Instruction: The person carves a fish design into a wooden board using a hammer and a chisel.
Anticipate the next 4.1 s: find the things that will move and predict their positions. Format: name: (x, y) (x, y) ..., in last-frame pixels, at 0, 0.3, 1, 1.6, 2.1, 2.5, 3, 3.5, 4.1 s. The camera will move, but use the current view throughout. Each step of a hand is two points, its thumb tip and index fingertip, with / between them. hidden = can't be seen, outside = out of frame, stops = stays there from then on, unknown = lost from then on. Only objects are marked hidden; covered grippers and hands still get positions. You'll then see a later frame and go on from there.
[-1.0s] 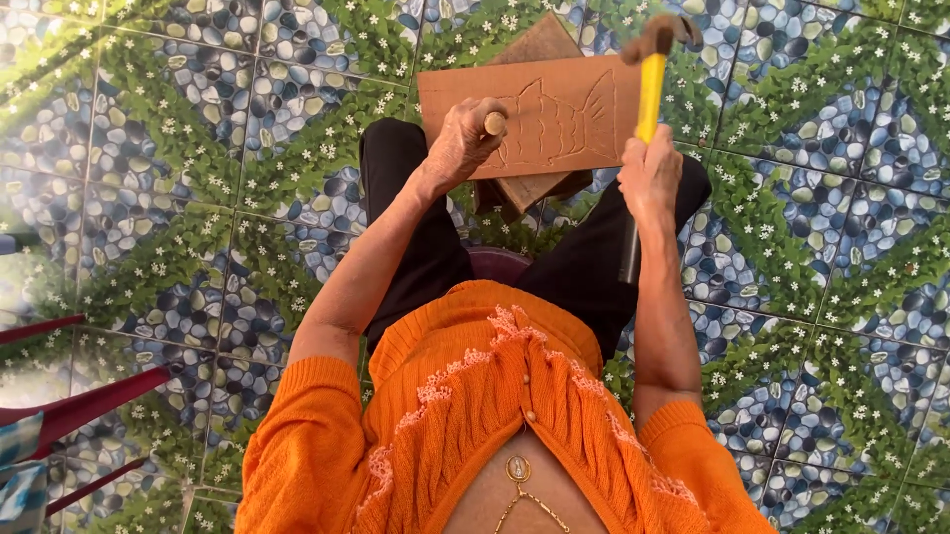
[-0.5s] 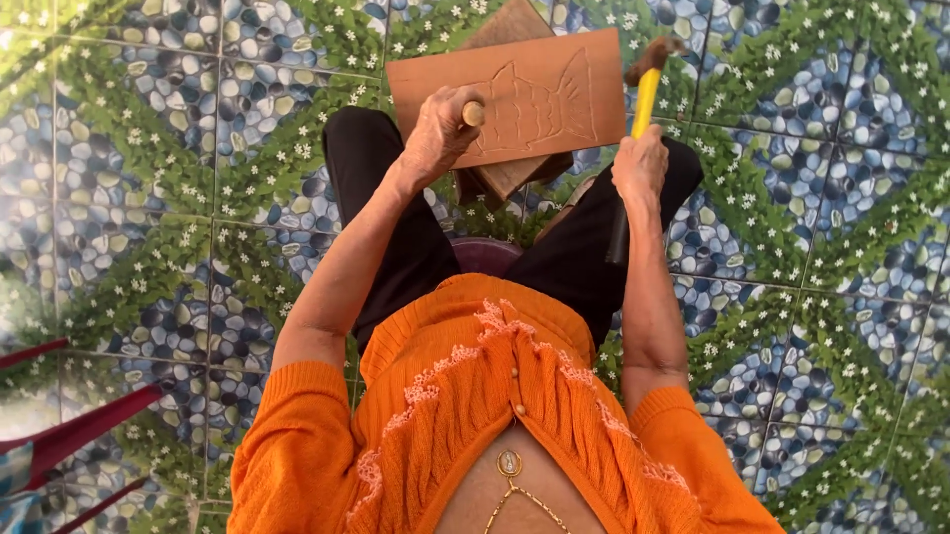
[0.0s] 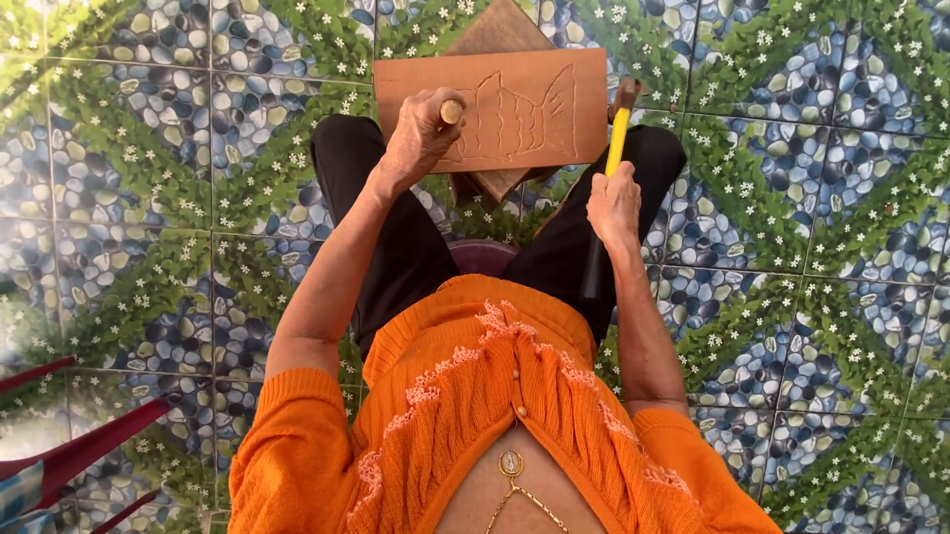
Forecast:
yellow-handled claw hammer: (615, 156) (629, 147) (495, 208) (479, 224) (472, 251) (465, 237) (463, 250) (539, 220) (537, 221)
wooden-handled chisel: (450, 114) (438, 109) (441, 128) (431, 139) (432, 156) (431, 148) (426, 145) (404, 134) (419, 141)
left hand: (458, 123)/(460, 114) (456, 123)/(459, 109) (458, 133)/(457, 120) (452, 140)/(439, 128) (451, 157)/(445, 137) (446, 141)/(441, 122) (447, 144)/(443, 125) (427, 127)/(424, 114) (437, 136)/(437, 121)
right hand: (604, 178)/(611, 183) (611, 167)/(610, 155) (499, 225)/(498, 193) (488, 245)/(487, 212) (481, 270)/(479, 235) (480, 257)/(479, 225) (474, 267)/(472, 232) (531, 235)/(534, 204) (531, 238)/(533, 216)

